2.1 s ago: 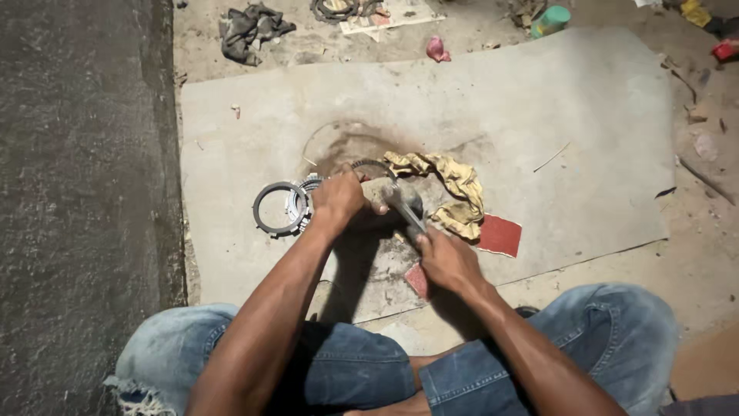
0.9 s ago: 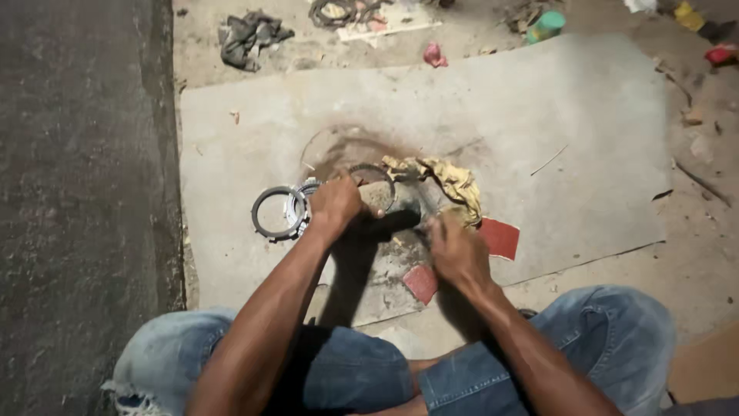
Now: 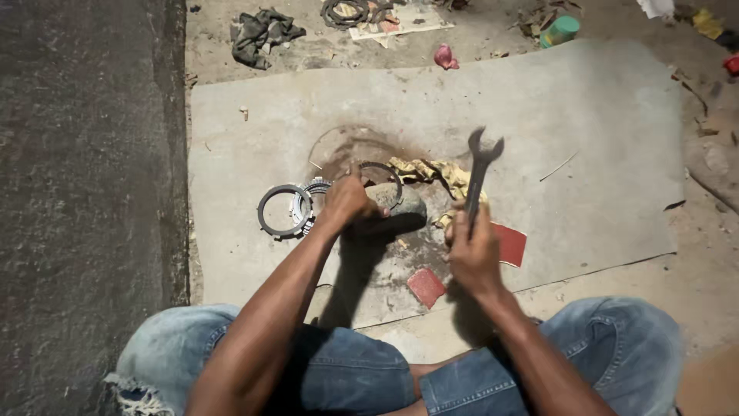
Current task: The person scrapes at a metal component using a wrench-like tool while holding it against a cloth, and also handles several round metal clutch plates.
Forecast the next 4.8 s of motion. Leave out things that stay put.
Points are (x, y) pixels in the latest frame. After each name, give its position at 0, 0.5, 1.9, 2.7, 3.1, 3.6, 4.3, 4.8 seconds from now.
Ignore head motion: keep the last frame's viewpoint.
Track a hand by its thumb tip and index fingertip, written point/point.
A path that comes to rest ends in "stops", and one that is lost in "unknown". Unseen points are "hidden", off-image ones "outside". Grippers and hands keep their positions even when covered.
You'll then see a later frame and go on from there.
open-ended steel wrench: (476, 187) (439, 223) (469, 188) (464, 193) (451, 202) (424, 222) (418, 225) (445, 206)
left hand: (379, 212)/(344, 159) (368, 211)/(350, 168) (375, 214)/(350, 162) (364, 199)/(351, 163) (360, 194)/(352, 169) (364, 198)/(351, 161) (374, 210)/(348, 166) (377, 216)/(348, 166)
right hand: (460, 217)/(454, 214) (437, 229)/(436, 239) (463, 215)/(457, 218) (459, 218)/(450, 218) (447, 222)/(446, 226) (432, 235)/(439, 225) (425, 239)/(431, 249) (450, 222)/(449, 228)

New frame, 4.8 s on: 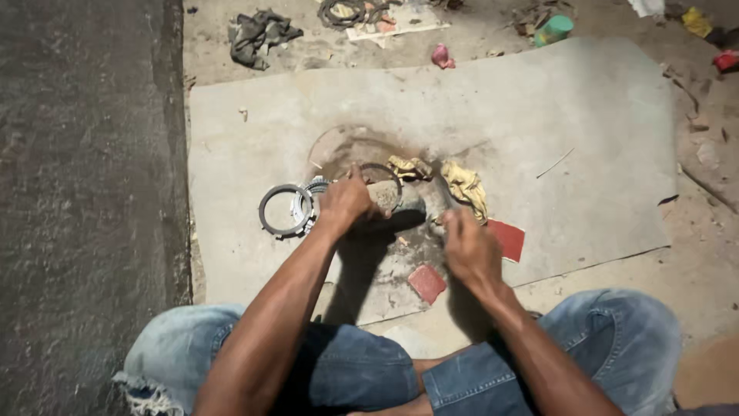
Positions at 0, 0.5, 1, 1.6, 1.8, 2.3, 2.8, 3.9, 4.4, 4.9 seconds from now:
open-ended steel wrench: (448, 201) (472, 185) (429, 218) (467, 182) (427, 220) (445, 202) (459, 190) (425, 216) (429, 204) (428, 200)
left hand: (379, 211)/(349, 162) (376, 212)/(352, 163) (372, 213)/(354, 158) (369, 214)/(356, 163) (372, 212)/(353, 158) (376, 207)/(355, 162) (375, 207)/(355, 160) (400, 216)/(344, 169) stops
right hand: (453, 217)/(451, 223) (465, 210)/(458, 209) (436, 232)/(441, 235) (471, 211)/(461, 213) (434, 237)/(438, 246) (446, 222)/(447, 219) (460, 215)/(453, 215) (429, 234)/(438, 241) (438, 217)/(447, 224) (439, 209)/(447, 219)

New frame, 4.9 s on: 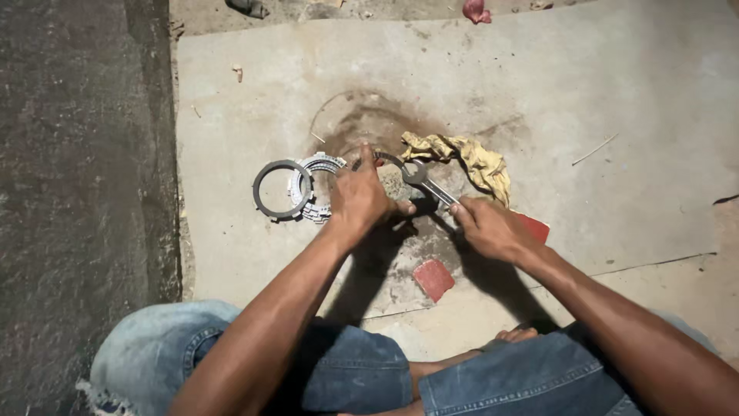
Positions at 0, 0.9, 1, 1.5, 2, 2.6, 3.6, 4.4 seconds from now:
open-ended steel wrench: (442, 195) (446, 197) (452, 190) (447, 202) (460, 173) (462, 168) (470, 177) (455, 186)
left hand: (413, 213)/(356, 143) (417, 214)/(365, 147) (416, 215)/(364, 146) (417, 218)/(366, 150) (415, 216)/(363, 151) (413, 217)/(363, 153) (393, 213)/(378, 143) (398, 200)/(358, 149)
right hand: (454, 206)/(461, 217) (454, 208)/(465, 224) (466, 202)/(476, 227) (452, 209)/(469, 231) (468, 194)/(472, 217) (470, 185)/(473, 209) (470, 199)/(476, 205) (473, 208)/(471, 214)

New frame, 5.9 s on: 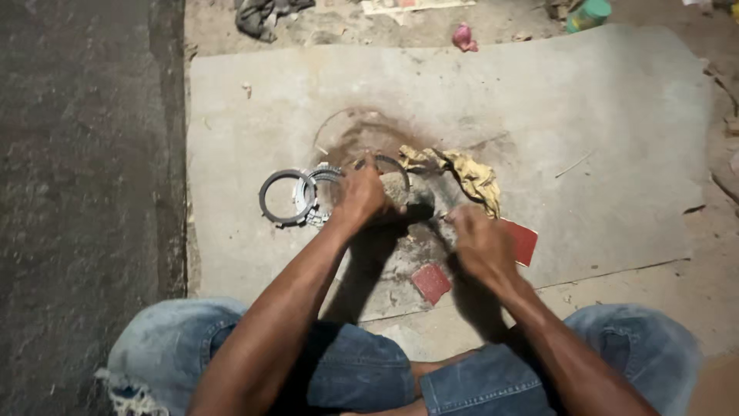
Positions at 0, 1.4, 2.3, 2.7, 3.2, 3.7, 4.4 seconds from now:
open-ended steel wrench: (448, 199) (437, 208) (448, 204) (433, 214) (450, 194) (429, 210) (432, 207)
left hand: (391, 203)/(362, 149) (399, 198)/(363, 145) (383, 183)/(366, 147) (400, 207)/(362, 148) (390, 193)/(366, 149) (397, 204)/(363, 149) (378, 179)/(365, 148)
right hand: (459, 213)/(457, 216) (447, 225)/(452, 230) (454, 219)/(452, 235) (436, 229)/(444, 247) (455, 211)/(454, 228) (434, 226)/(447, 252) (439, 225)/(446, 248)

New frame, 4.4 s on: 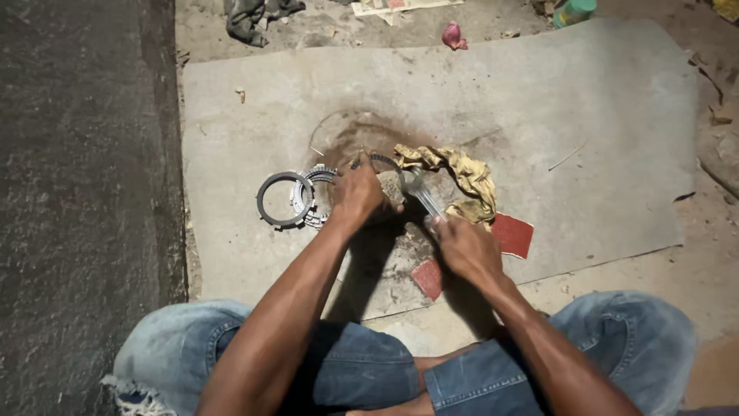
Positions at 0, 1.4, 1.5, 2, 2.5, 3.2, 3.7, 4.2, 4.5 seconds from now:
open-ended steel wrench: (430, 205) (442, 194) (423, 215) (445, 193) (425, 211) (445, 191) (427, 213) (441, 207) (430, 209)
left hand: (375, 179)/(361, 148) (389, 198)/(357, 150) (387, 189)/(358, 144) (391, 197)/(357, 148) (382, 187)/(356, 147) (397, 201)/(354, 148) (379, 187)/(358, 142) (390, 205)/(360, 145) (373, 201)/(370, 144)
right hand: (437, 222)/(444, 244) (447, 218)/(443, 230) (428, 230)/(437, 246) (447, 211)/(448, 226) (430, 225)/(440, 249) (446, 209)/(445, 227) (430, 229)/(443, 255) (435, 219)/(439, 216) (434, 226)/(434, 224)

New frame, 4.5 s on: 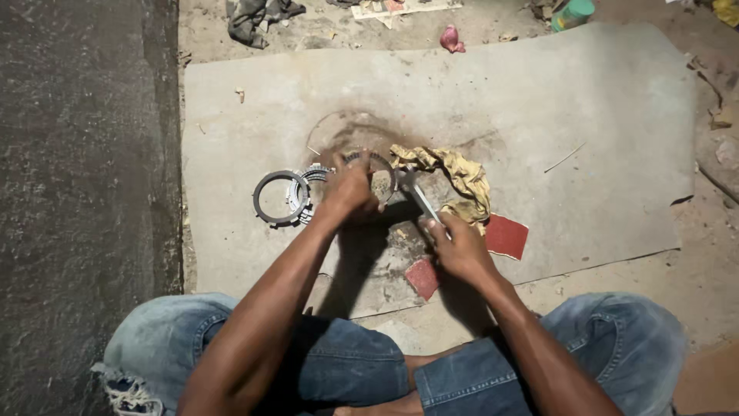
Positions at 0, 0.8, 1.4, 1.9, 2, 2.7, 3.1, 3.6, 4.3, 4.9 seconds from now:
open-ended steel wrench: (426, 207) (453, 189) (459, 180) (464, 186) (423, 215) (437, 209) (425, 210) (443, 192) (422, 208) (431, 206)
left hand: (371, 199)/(367, 143) (385, 197)/(347, 141) (393, 203)/(346, 142) (390, 200)/(349, 143) (373, 181)/(352, 136) (396, 206)/(347, 141) (379, 188)/(348, 139) (397, 203)/(350, 140) (379, 181)/(352, 137) (395, 204)/(349, 142)
right hand: (430, 223)/(431, 222) (448, 213)/(447, 216) (461, 209)/(452, 218) (459, 212)/(451, 219) (428, 226)/(434, 239) (441, 218)/(442, 232) (432, 223)/(438, 232) (448, 209)/(450, 217) (432, 224)/(438, 236) (436, 209)/(438, 221)

